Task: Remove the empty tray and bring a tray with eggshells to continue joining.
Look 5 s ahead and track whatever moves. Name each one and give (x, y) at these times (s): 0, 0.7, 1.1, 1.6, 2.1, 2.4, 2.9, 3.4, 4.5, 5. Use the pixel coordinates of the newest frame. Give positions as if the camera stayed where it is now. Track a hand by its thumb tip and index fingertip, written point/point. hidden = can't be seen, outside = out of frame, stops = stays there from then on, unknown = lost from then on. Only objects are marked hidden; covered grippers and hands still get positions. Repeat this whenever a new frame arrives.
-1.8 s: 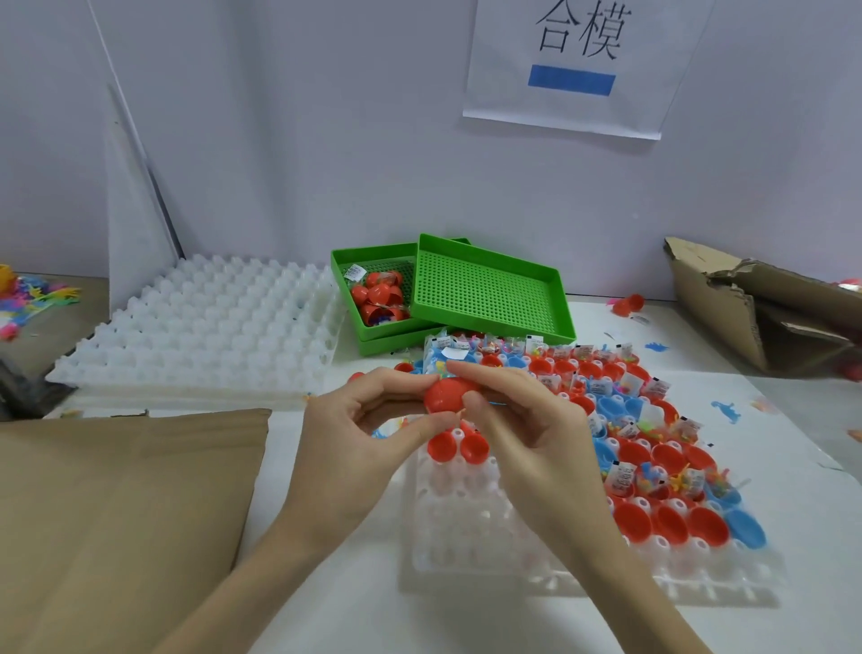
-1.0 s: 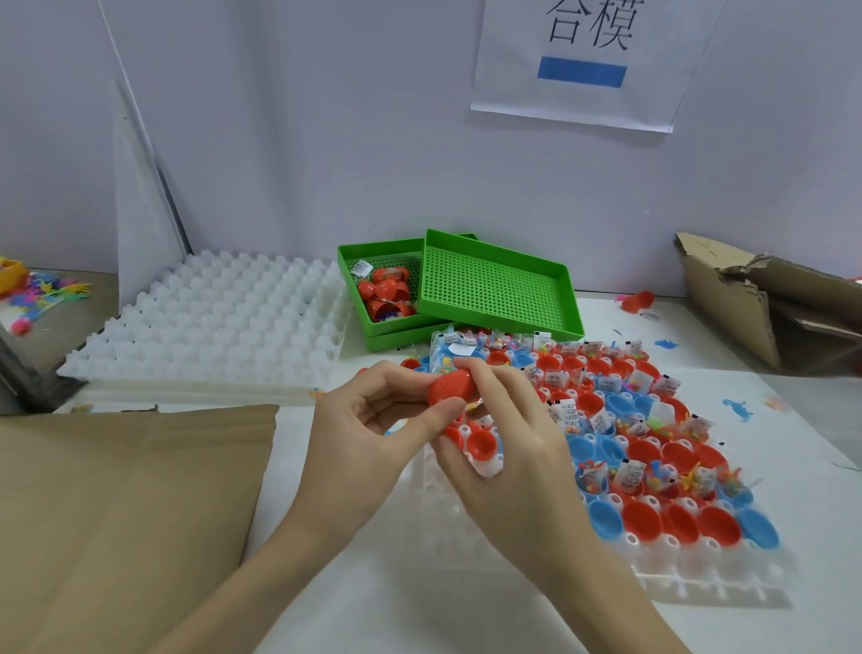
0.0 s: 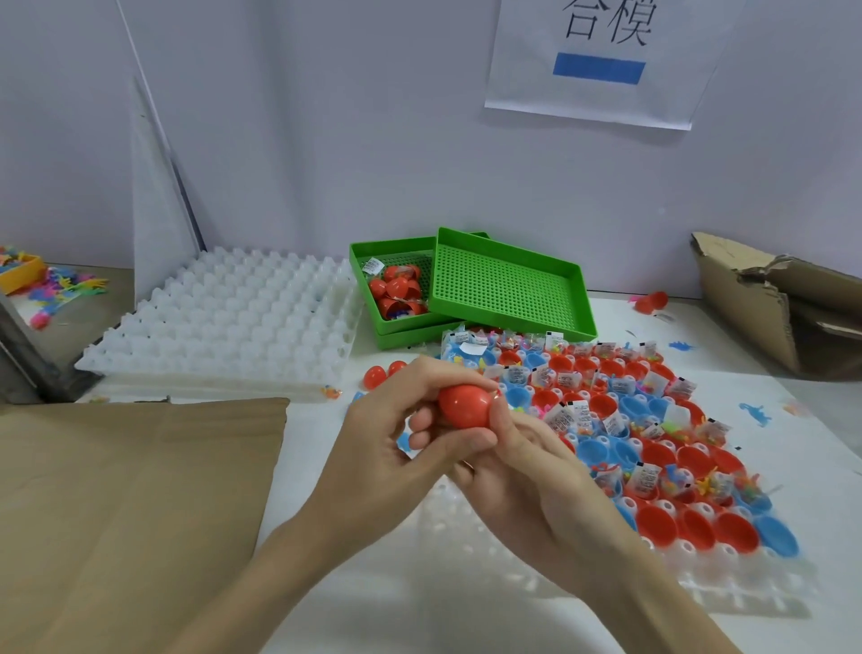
red plastic toy egg: (466, 406) (465, 400) (472, 406) (472, 407) (475, 389) (527, 355) hidden hidden hidden hidden
red plastic toy egg: (494, 437) (494, 437) (494, 437) (494, 437) (494, 437) (494, 437) (494, 437) (494, 437) (451, 402) (447, 398)
left hand: (489, 419)/(487, 381) (473, 410)/(491, 361) (487, 425)/(493, 362) (480, 414)/(491, 367) (455, 396)/(465, 346) (442, 388)/(464, 378) (435, 372)/(464, 404) (438, 390)/(454, 414) (431, 368)/(439, 357) (438, 375)/(448, 358)
right hand: (478, 400)/(420, 418) (471, 405)/(430, 385) (479, 394)/(434, 369) (484, 389)/(439, 399) (490, 385)/(475, 353) (532, 353)/(512, 338) (743, 242)/(715, 231) (520, 370)/(514, 371) (469, 435)/(470, 430) (464, 393)/(454, 386)

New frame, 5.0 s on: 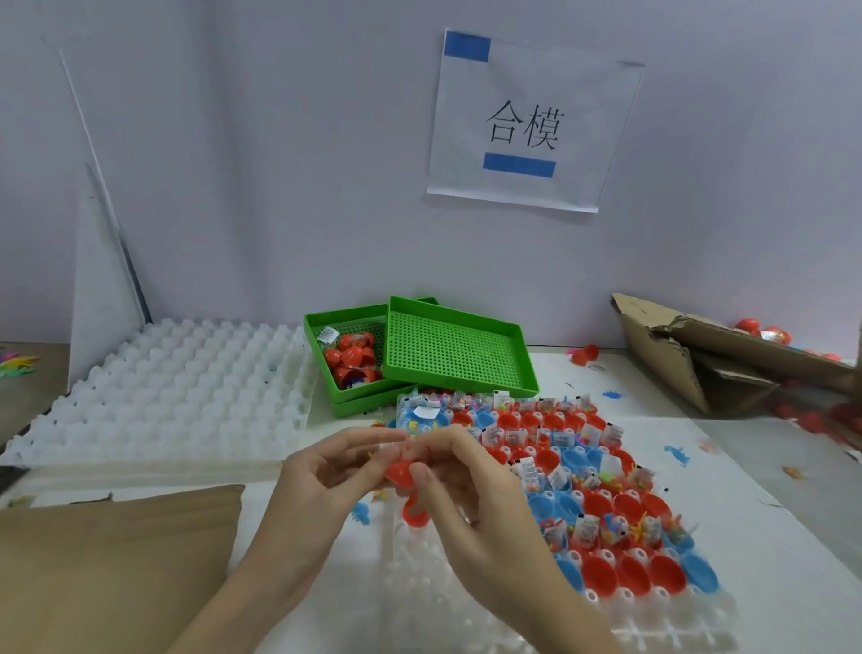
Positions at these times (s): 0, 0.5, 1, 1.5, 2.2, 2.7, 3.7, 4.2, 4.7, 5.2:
red plastic toy egg: (401, 471) (431, 465) (428, 472) (429, 472) (426, 468) (414, 468) (412, 455) (409, 466) (417, 462) (419, 464)
left hand: (392, 449)/(401, 430) (404, 466)/(429, 439) (411, 476)/(421, 445) (412, 481)/(421, 461) (413, 488)/(419, 468) (422, 487)/(417, 443) (420, 485)/(408, 416) (414, 488)/(411, 425) (418, 488)/(422, 429) (423, 485)/(428, 430)
right hand: (416, 467)/(406, 460) (458, 452)/(439, 447) (443, 460)/(432, 453) (438, 466)/(429, 457) (438, 465)/(430, 455) (437, 466)/(430, 449) (432, 469)/(421, 456) (426, 474)/(419, 462) (429, 465)/(398, 453) (431, 469)/(400, 459)

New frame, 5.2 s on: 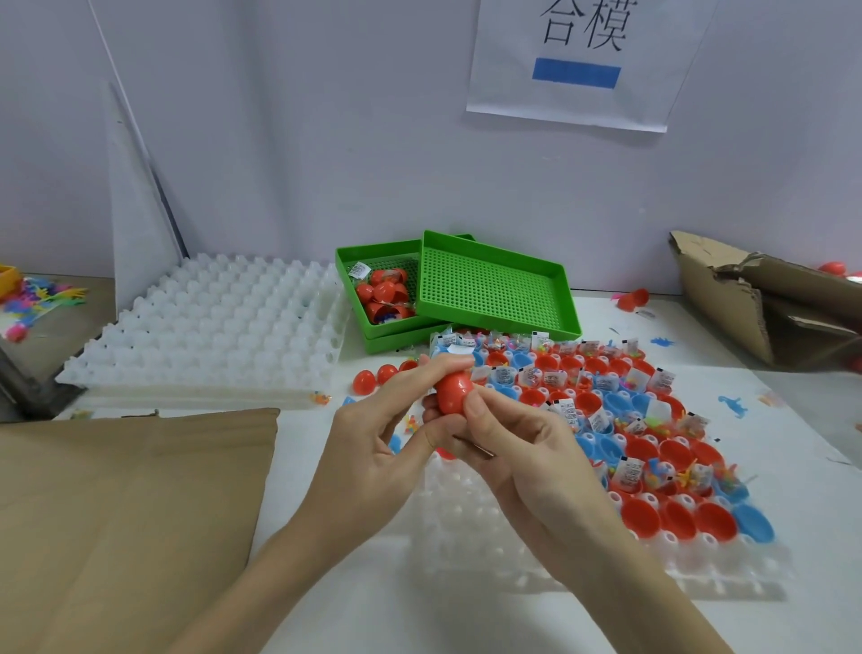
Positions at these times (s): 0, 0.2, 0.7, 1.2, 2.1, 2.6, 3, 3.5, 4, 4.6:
left hand: (457, 416)/(464, 360) (467, 429)/(469, 353) (454, 427)/(442, 378) (454, 424)/(445, 359) (448, 414)/(444, 368) (448, 413)/(452, 369) (452, 416)/(450, 364) (447, 410)/(443, 368) (460, 420)/(461, 373) (470, 412)/(461, 341)
right hand: (468, 398)/(434, 389) (470, 388)/(459, 374) (453, 416)/(433, 391) (458, 407)/(426, 384) (457, 403)/(429, 402) (465, 405)/(434, 395) (462, 402)/(423, 401) (460, 403)/(419, 414) (466, 394)/(424, 425) (468, 385)/(402, 413)

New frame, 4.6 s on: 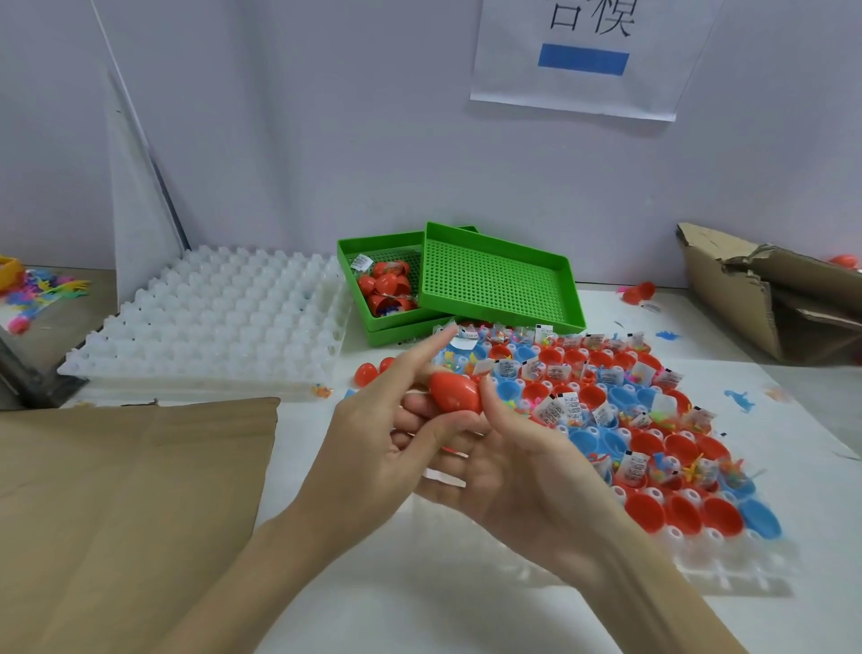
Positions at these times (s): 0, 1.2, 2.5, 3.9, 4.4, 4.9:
blue plastic toy egg: hidden (516, 436) (516, 436) (516, 436) (512, 434) (478, 400)
left hand: (472, 405)/(464, 332) (448, 385)/(465, 385) (447, 385)/(467, 375) (404, 364)/(426, 392) (413, 376)/(432, 401) (436, 380)/(433, 362)
right hand: (471, 378)/(404, 406) (437, 419)/(471, 365) (445, 422)/(469, 346) (482, 394)/(476, 394) (514, 451)/(515, 443) (498, 424)/(493, 420)

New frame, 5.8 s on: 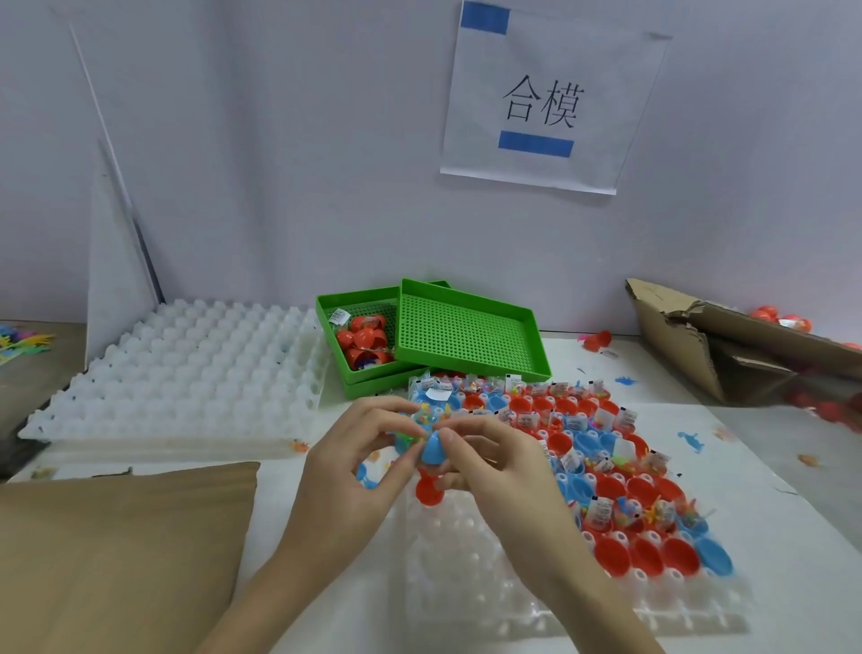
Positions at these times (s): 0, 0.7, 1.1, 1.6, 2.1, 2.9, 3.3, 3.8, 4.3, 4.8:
left hand: (422, 446)/(423, 435) (441, 464)/(439, 443) (429, 458)/(426, 435) (434, 467)/(422, 424) (420, 463)/(421, 430) (426, 454)/(418, 410) (423, 460)/(418, 420) (425, 458)/(427, 417) (418, 449)/(415, 399) (419, 456)/(408, 416)
right hand: (446, 432)/(437, 433) (461, 420)/(439, 422) (453, 422)/(434, 417) (462, 419)/(443, 416) (453, 424)/(441, 421) (444, 435)/(434, 429) (446, 432)/(433, 435) (452, 431)/(443, 428) (439, 431)/(427, 428) (434, 437)/(405, 443)

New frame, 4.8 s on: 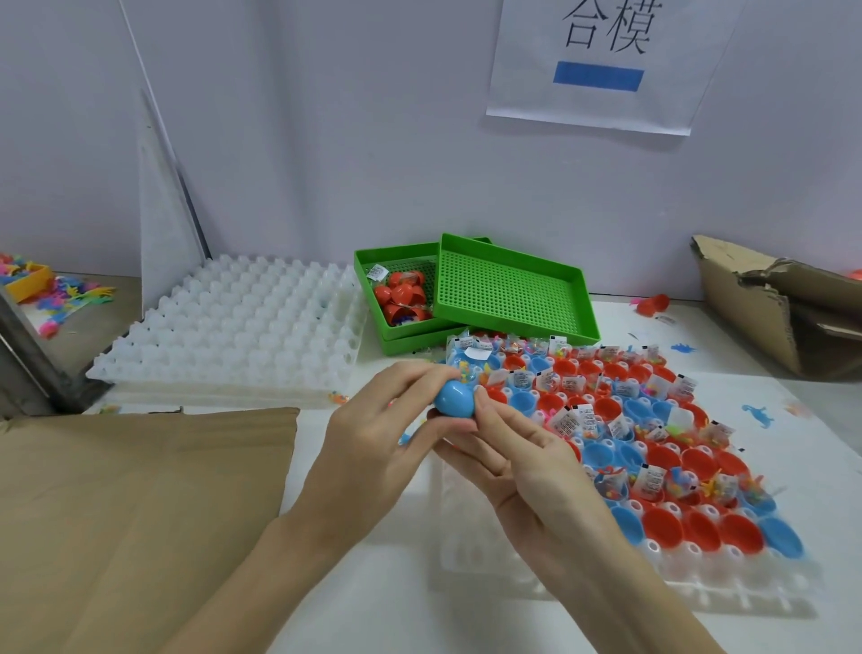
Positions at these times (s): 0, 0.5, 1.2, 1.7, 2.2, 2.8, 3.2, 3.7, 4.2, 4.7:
left hand: (457, 412)/(447, 370) (452, 407)/(443, 373) (459, 410)/(453, 387) (454, 409)/(452, 378) (458, 411)/(459, 370) (454, 389)/(457, 374) (442, 399)/(454, 386) (452, 378)/(460, 392) (448, 370)/(475, 396) (459, 398)/(463, 411)
right hand: (474, 392)/(444, 398) (463, 399)/(431, 403) (463, 402)/(431, 414) (457, 402)/(421, 404) (463, 399)/(428, 398) (445, 418)/(473, 359) (453, 424)/(459, 365) (445, 423)/(469, 373) (458, 410)/(469, 378) (444, 421)/(456, 373)

